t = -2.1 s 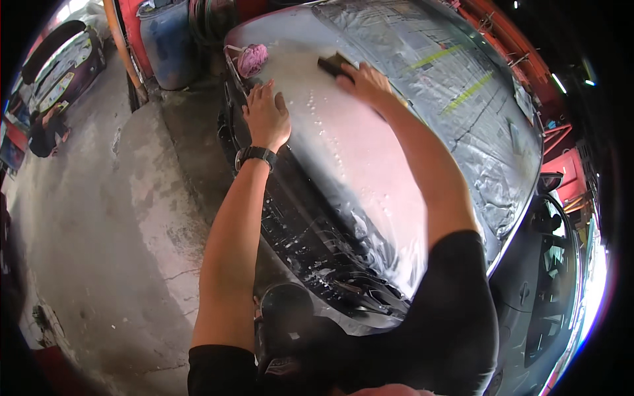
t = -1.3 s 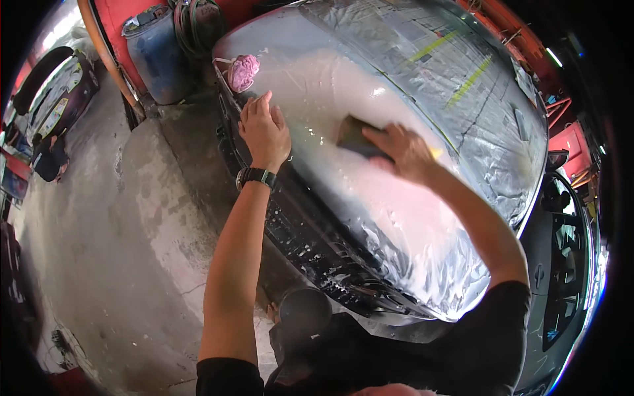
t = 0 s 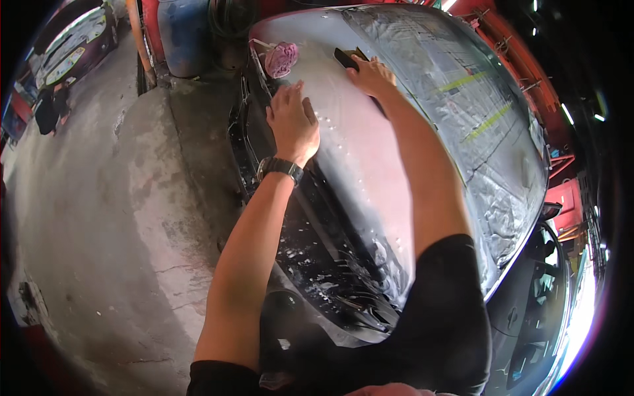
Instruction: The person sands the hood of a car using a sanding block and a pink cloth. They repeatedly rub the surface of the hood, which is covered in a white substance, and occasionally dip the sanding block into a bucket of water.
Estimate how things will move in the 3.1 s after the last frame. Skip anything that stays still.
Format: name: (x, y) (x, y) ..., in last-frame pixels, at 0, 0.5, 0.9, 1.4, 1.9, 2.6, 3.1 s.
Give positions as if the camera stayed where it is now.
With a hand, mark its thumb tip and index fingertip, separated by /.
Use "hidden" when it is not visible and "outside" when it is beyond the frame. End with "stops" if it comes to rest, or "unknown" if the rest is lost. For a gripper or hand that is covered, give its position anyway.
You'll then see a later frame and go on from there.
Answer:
long black and yellow sanding block: (365, 75) (358, 81) (358, 139) (363, 146) (361, 134) (381, 139) (388, 173)
left hand: (308, 102)/(301, 83) (292, 100)/(264, 89) (280, 105)/(252, 93) (280, 104)/(252, 92) (276, 106)/(249, 96) stops
right hand: (348, 70)/(353, 56) (339, 75)/(341, 58) (336, 138)/(334, 111) (343, 153)/(339, 125) (343, 140)/(340, 112) (363, 150)/(358, 122) (371, 176)/(367, 147)

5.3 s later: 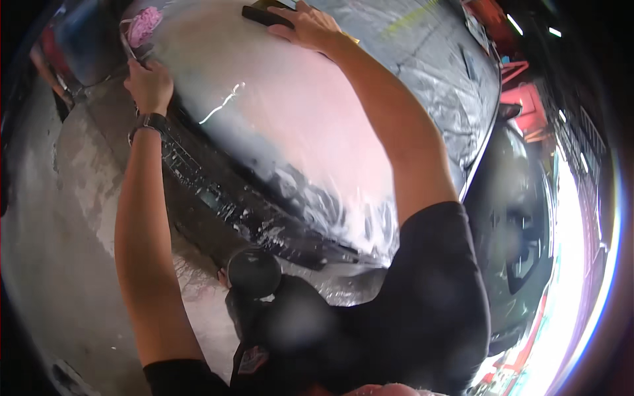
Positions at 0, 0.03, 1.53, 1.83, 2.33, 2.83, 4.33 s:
long black and yellow sanding block: (295, 27) (294, 31) (326, 141) (244, 27) (264, 71) (218, 61) (255, 36)
left hand: (144, 65)/(129, 64) (145, 63)/(130, 62) (142, 72)/(120, 71) (150, 67)/(127, 64) (150, 70)/(124, 68) (143, 74)/(119, 74) (140, 69)/(118, 68)
right hand: (271, 43)/(269, 19) (272, 46)/(270, 21) (309, 163)/(300, 129) (222, 39)/(217, 17) (251, 91)/(237, 61) (199, 76)/(193, 54) (231, 47)/(231, 25)

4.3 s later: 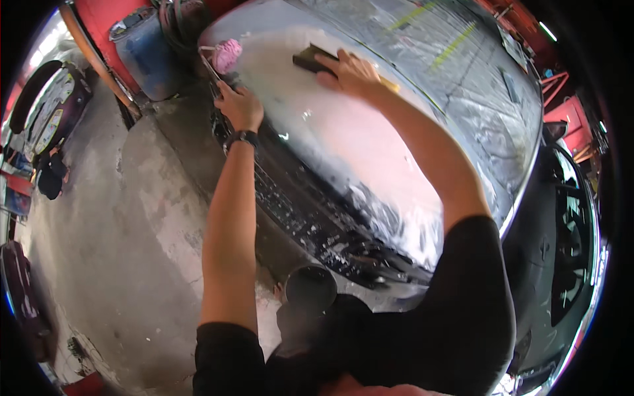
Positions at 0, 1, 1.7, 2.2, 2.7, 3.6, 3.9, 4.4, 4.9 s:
long black and yellow sanding block: (340, 70) (382, 71) (398, 81) (352, 56) (326, 78) (320, 95) (328, 33) (340, 50) (374, 121)
left hand: (238, 86)/(215, 81) (247, 82)/(225, 76) (243, 81)/(225, 74) (244, 82)/(224, 75) (240, 90)/(219, 81) (239, 89)/(218, 84) (253, 78)/(231, 71) (245, 86)/(223, 79) (239, 90)/(218, 80)
right hand: (320, 78)/(319, 57) (362, 73)/(361, 52) (380, 84)/(380, 64) (332, 63)/(330, 44) (309, 91)/(299, 68) (303, 109)/(293, 85) (312, 37)/(314, 22) (321, 55)/(319, 38) (361, 136)/(351, 108)

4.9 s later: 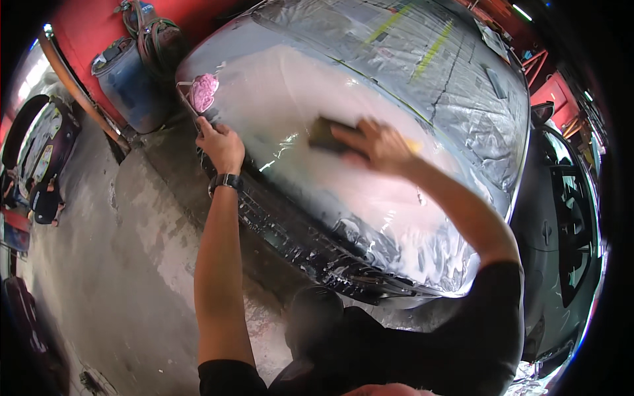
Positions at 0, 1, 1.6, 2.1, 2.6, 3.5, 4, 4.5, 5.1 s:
long black and yellow sanding block: (360, 143) (406, 201) (418, 220) (410, 209) (363, 158) (289, 80) (282, 84) (347, 137) (322, 116)
right hand: (347, 159)/(335, 132) (389, 215)/(386, 184) (402, 238)/(403, 206) (395, 225)/(395, 194) (346, 174)/(339, 144) (267, 90)/(267, 71) (257, 94)/(255, 74) (336, 155)/(321, 129) (309, 133)/(296, 109)

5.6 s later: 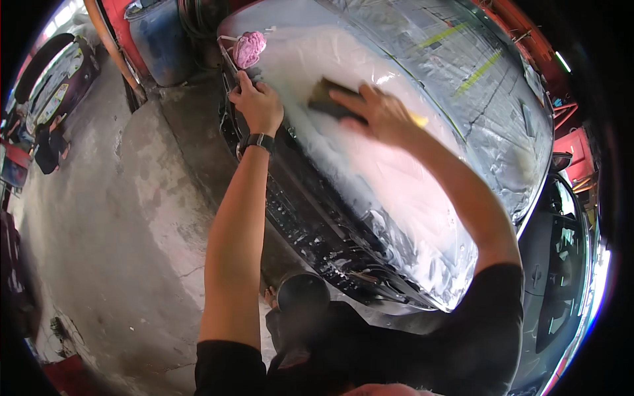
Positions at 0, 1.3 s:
long black and yellow sanding block: (361, 108) (411, 81)
left hand: (260, 84)/(239, 74) (270, 75)/(252, 62)
right hand: (343, 125)/(333, 95) (390, 79)/(393, 59)

